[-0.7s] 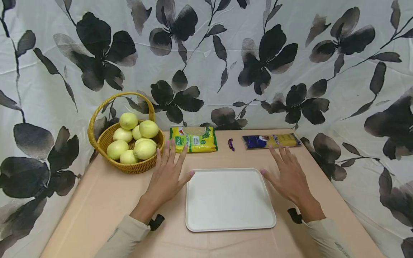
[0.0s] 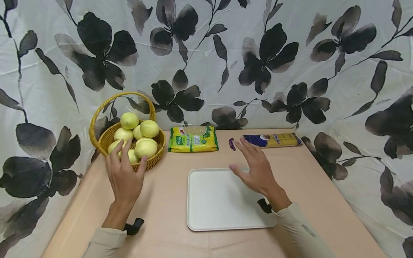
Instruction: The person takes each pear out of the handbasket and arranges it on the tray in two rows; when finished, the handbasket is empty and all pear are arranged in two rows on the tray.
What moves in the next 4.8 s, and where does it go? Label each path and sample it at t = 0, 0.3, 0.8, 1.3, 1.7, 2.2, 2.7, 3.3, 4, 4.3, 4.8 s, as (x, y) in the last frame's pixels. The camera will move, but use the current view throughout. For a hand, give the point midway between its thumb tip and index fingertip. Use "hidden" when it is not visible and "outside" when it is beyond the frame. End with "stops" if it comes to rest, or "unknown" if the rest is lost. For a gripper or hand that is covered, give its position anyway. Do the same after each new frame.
pale yellow-green pear: (146, 148) (146, 148) (146, 148) (146, 148) (146, 148) (146, 149) (146, 149) (145, 149) (156, 154) (172, 162) (192, 173)
left hand: (135, 148) (114, 151) (117, 154) stops
right hand: (232, 155) (213, 154) (181, 153) (158, 149) (146, 147) (141, 145) (140, 145) (138, 147) (150, 154) (166, 162) (186, 174)

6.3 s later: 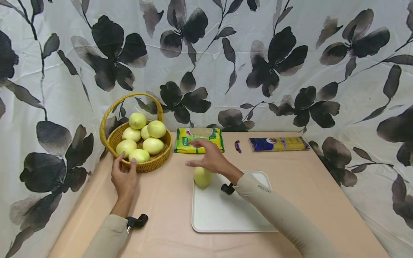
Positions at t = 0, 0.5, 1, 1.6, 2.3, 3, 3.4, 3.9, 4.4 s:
pale yellow-green pear: (157, 129) (157, 129) (156, 129) (155, 129) (162, 134) (161, 140) (160, 142) (175, 144) (198, 146)
right hand: (185, 153) (162, 134) (157, 128) (148, 127) (155, 130) (156, 138) (156, 141) (173, 144) (196, 146)

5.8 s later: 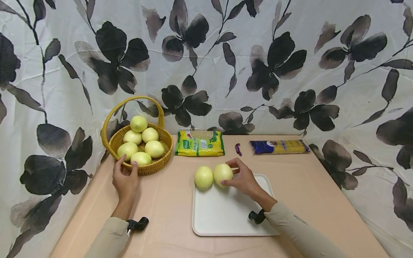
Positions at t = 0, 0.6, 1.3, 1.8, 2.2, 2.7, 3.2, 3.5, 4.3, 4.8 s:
right hand: (222, 174) (223, 175) (219, 160) (193, 146) (168, 140) (152, 138) (149, 139) (148, 142) (148, 147) (149, 143)

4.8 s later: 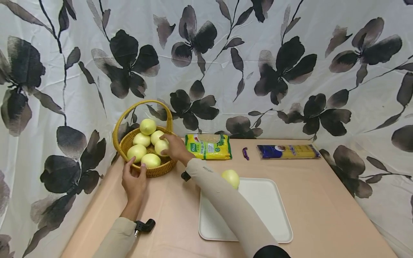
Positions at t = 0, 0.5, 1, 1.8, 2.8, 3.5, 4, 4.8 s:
pale yellow-green pear: (163, 148) (162, 140) (172, 140) (208, 148) (242, 165) (249, 177) (249, 181) (249, 182)
right hand: (157, 145) (159, 138) (169, 137) (208, 145) (243, 161) (250, 174) (249, 177) (246, 164)

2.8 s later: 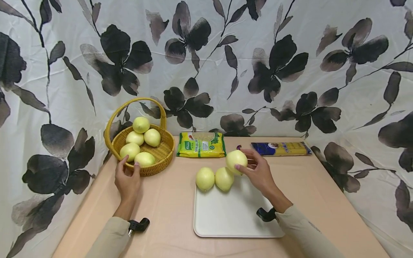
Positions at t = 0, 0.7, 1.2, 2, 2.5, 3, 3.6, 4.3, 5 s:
pale yellow-green pear: (236, 162) (243, 175) (243, 178) stops
right hand: (237, 159) (244, 171) (243, 174) (241, 162) (214, 149) (182, 144) (153, 145) (140, 146) (139, 155)

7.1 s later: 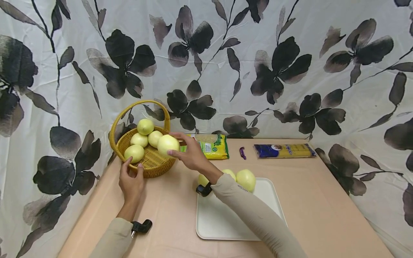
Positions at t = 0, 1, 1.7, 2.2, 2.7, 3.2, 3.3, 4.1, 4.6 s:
pale yellow-green pear: (168, 146) (211, 150) (247, 158) (266, 169) (265, 178) (264, 181) stops
right hand: (167, 143) (210, 149) (248, 156) (268, 167) (266, 174) (265, 179) (265, 179) (247, 153) (215, 143)

